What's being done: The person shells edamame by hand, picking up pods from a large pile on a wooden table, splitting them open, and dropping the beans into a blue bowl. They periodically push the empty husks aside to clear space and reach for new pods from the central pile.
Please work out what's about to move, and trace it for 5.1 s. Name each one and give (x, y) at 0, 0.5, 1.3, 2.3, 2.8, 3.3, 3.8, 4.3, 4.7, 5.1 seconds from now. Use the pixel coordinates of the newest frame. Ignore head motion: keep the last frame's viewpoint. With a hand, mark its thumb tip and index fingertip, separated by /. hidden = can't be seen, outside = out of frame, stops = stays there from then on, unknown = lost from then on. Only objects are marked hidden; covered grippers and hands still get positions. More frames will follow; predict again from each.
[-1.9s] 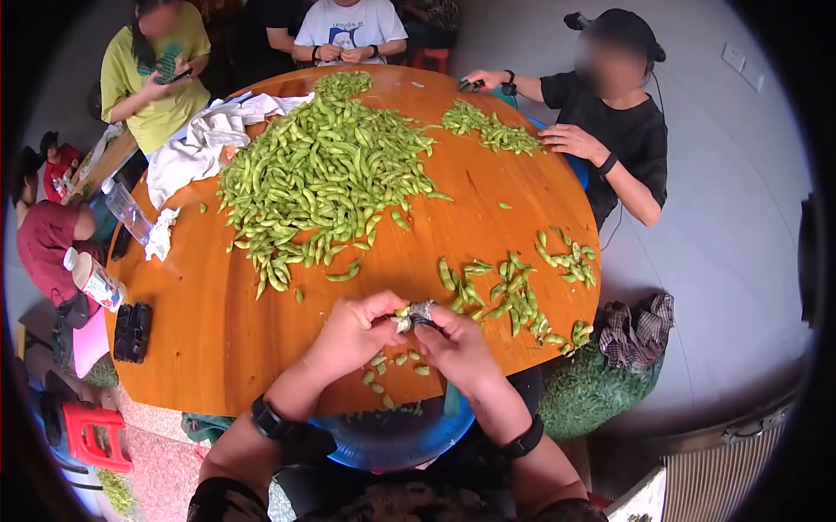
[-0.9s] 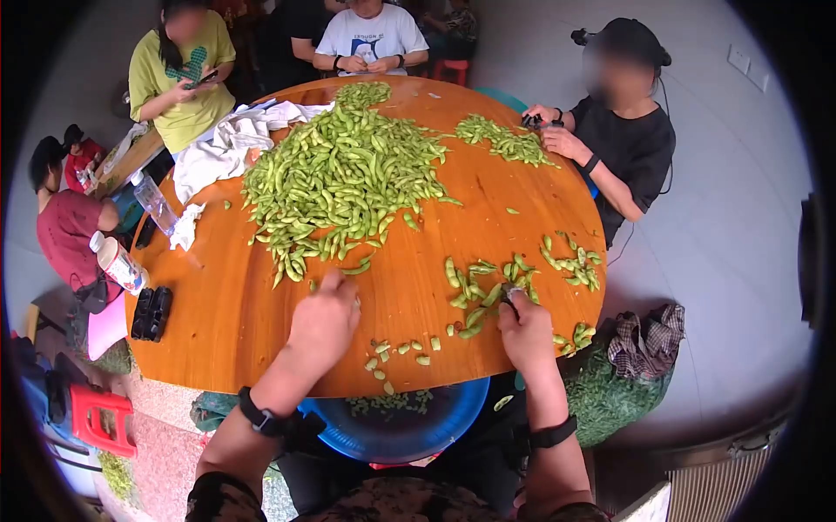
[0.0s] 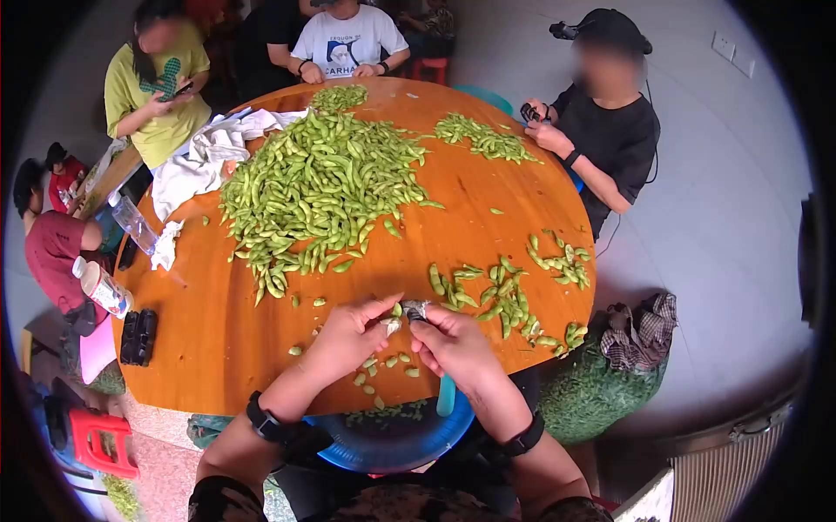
small knife with teal handle: (430, 335) (429, 340) (422, 344) (425, 352) (441, 336) (428, 349) (445, 331) (430, 340) (512, 310) (462, 330)
green edamame pod: (397, 311) (393, 310) (389, 310) (392, 311) (402, 301) (392, 318) (411, 306) (401, 336) (499, 288) hidden
green edamame pod: (344, 265) (344, 265) (344, 265) (344, 265) (344, 265) (344, 265) (344, 265) (344, 265) (343, 268) (381, 292)
left hand: (389, 329)/(400, 295) (379, 322)/(406, 296) (379, 318)/(397, 294) (385, 320)/(387, 313) (377, 304)/(378, 301) (373, 313)/(385, 314) (379, 310)/(386, 302) (396, 347)/(401, 333) (356, 302)/(362, 288) (377, 303)/(385, 287)
right hand: (415, 323)/(411, 333) (411, 324)/(408, 325) (404, 322)/(397, 319) (409, 322)/(402, 315) (420, 307)/(415, 300) (401, 325)/(398, 324) (422, 319)/(426, 329) (407, 343)/(412, 348) (500, 309)/(498, 301) (450, 324)/(440, 318)

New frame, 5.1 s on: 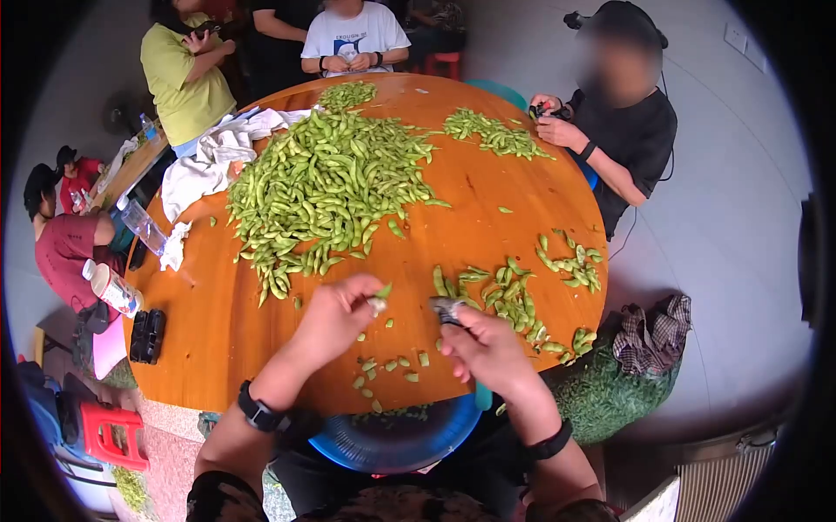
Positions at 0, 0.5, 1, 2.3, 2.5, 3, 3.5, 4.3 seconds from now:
small knife with teal handle: (461, 337) (435, 353) (427, 340) (509, 311) (503, 322) (514, 327) (496, 328) (539, 334)
green edamame pod: (383, 294) (406, 317) (408, 319) (495, 297) hidden hidden hidden hidden
left hand: (376, 307)/(384, 290) (396, 328)/(411, 309) (391, 337)/(399, 310) (350, 329)/(360, 321) (340, 362)/(348, 353) (369, 355)/(375, 336) (432, 381)/(440, 366) (358, 332)/(346, 296)
right hand: (449, 331)/(440, 324) (418, 339)/(408, 338) (414, 340)/(405, 330) (503, 310)/(504, 308) (498, 323)/(501, 319) (505, 327)/(502, 319) (490, 332)/(498, 324) (527, 331)/(529, 318)

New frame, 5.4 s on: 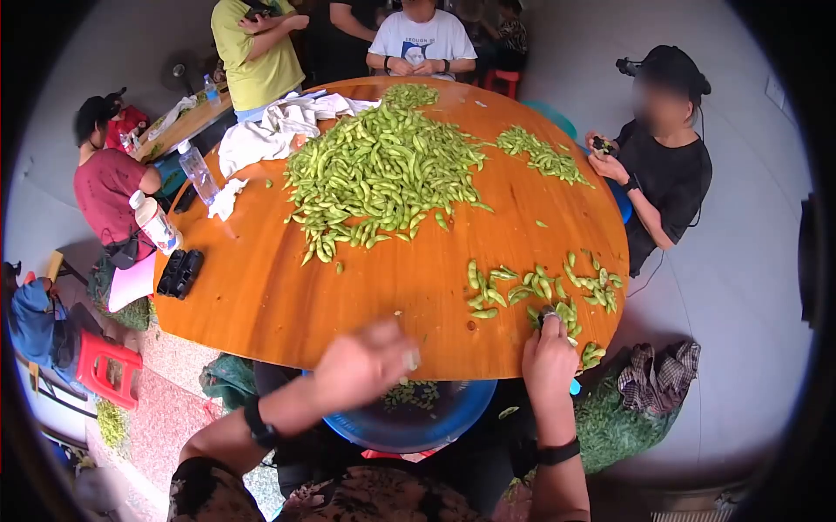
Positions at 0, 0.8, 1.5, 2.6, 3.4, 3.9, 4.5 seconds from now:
small knife with teal handle: (554, 339) (459, 336) (447, 339) (448, 320) (443, 318) (442, 321) (449, 336)
green edamame pod: hidden (437, 304) (431, 307) (416, 294) (419, 299) (415, 296) (420, 301)
left hand: (405, 361)/(410, 348) (427, 307)/(445, 290) (414, 318)/(435, 292) (408, 306)/(424, 284) (407, 310)/(427, 284) (411, 301)/(423, 291) (414, 305)/(421, 309)
right hand: (541, 333)/(548, 320) (446, 327)/(436, 315) (438, 321)/(431, 316) (432, 311)/(430, 307) (428, 311)/(422, 306) (426, 313)/(420, 305) (435, 314)/(430, 309)

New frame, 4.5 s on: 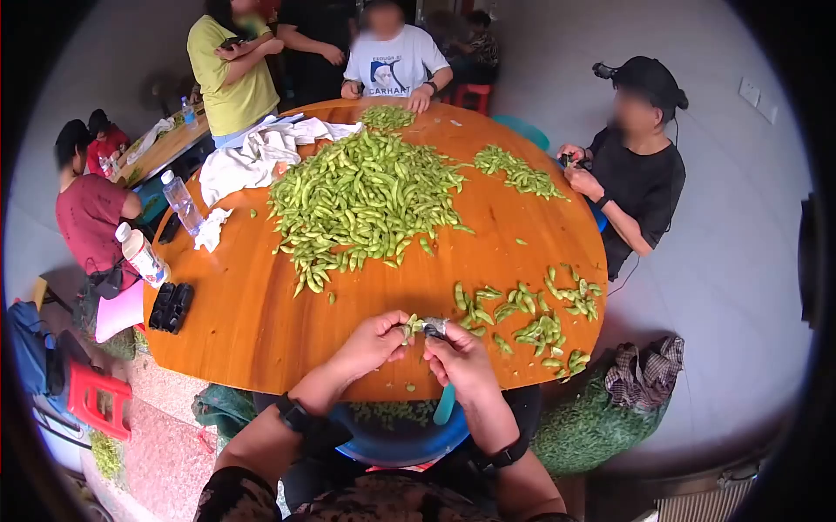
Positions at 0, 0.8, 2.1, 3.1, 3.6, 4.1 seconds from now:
small knife with teal handle: (444, 358) (513, 354) (442, 348) (441, 348) (519, 334) (483, 340)
green edamame pod: (414, 326) (503, 321) hidden hidden hidden hidden
green edamame pod: hidden (348, 242) (421, 330) (410, 326) (505, 305) hidden
left hand: (407, 331)/(414, 333) (362, 262)/(355, 257) (407, 343)/(421, 316) (408, 338)/(411, 322) (376, 347)/(377, 335) (350, 280)/(350, 274)
right hand: (430, 339)/(425, 334) (510, 334)/(504, 333) (427, 344)/(419, 342) (425, 343)/(418, 335) (515, 317)/(509, 319) (472, 332)/(463, 327)

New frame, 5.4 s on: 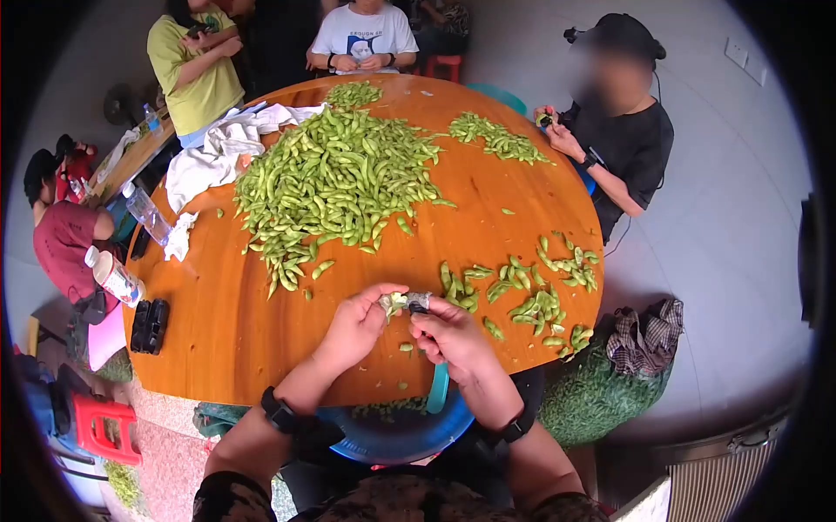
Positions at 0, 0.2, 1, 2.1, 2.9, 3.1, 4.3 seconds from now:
green edamame pod: (323, 269) (323, 269) (323, 269) (323, 269) (323, 269) (323, 269) (395, 306)
right hand: (414, 318)/(407, 310) (416, 314)/(409, 308) (413, 319)/(403, 308) (407, 315)/(401, 306) (413, 310)/(407, 300) (413, 309)/(408, 301) (429, 331)/(424, 326)

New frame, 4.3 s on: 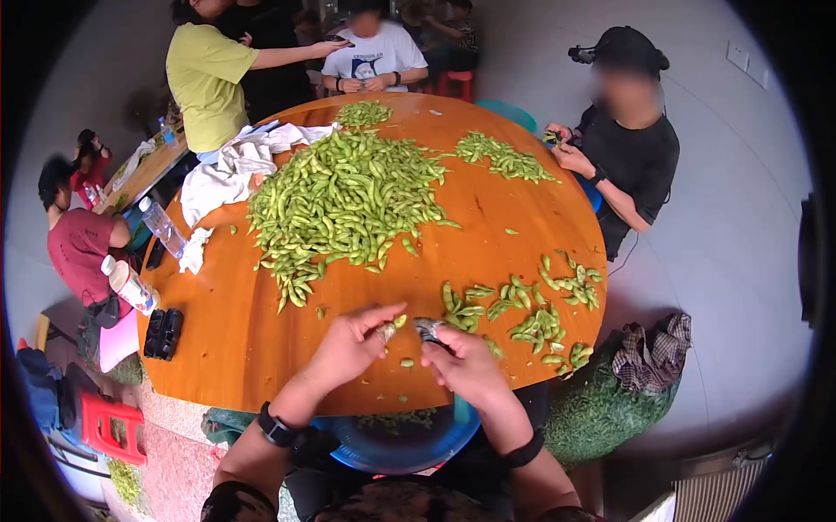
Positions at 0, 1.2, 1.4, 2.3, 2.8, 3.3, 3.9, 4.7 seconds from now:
small knife with teal handle: (441, 350) (430, 349) (427, 351) (427, 356) (431, 356) (431, 360) (477, 348) (504, 347)
green edamame pod: (396, 324) (399, 324) (395, 314) (398, 329) (403, 331) (400, 325) (456, 309) hidden
left hand: (390, 333)/(403, 310) (394, 330)/(405, 313) (392, 329)/(399, 309) (393, 331)/(405, 319) (393, 343)/(407, 317) (391, 331)/(407, 319) (363, 348)/(375, 327) (316, 319)/(308, 315)
right hand: (427, 348)/(422, 344) (412, 334)/(407, 332) (413, 336)/(404, 334) (410, 344)/(403, 340) (413, 347)/(404, 342) (415, 341)/(406, 335) (466, 325)/(460, 313) (495, 335)/(491, 324)

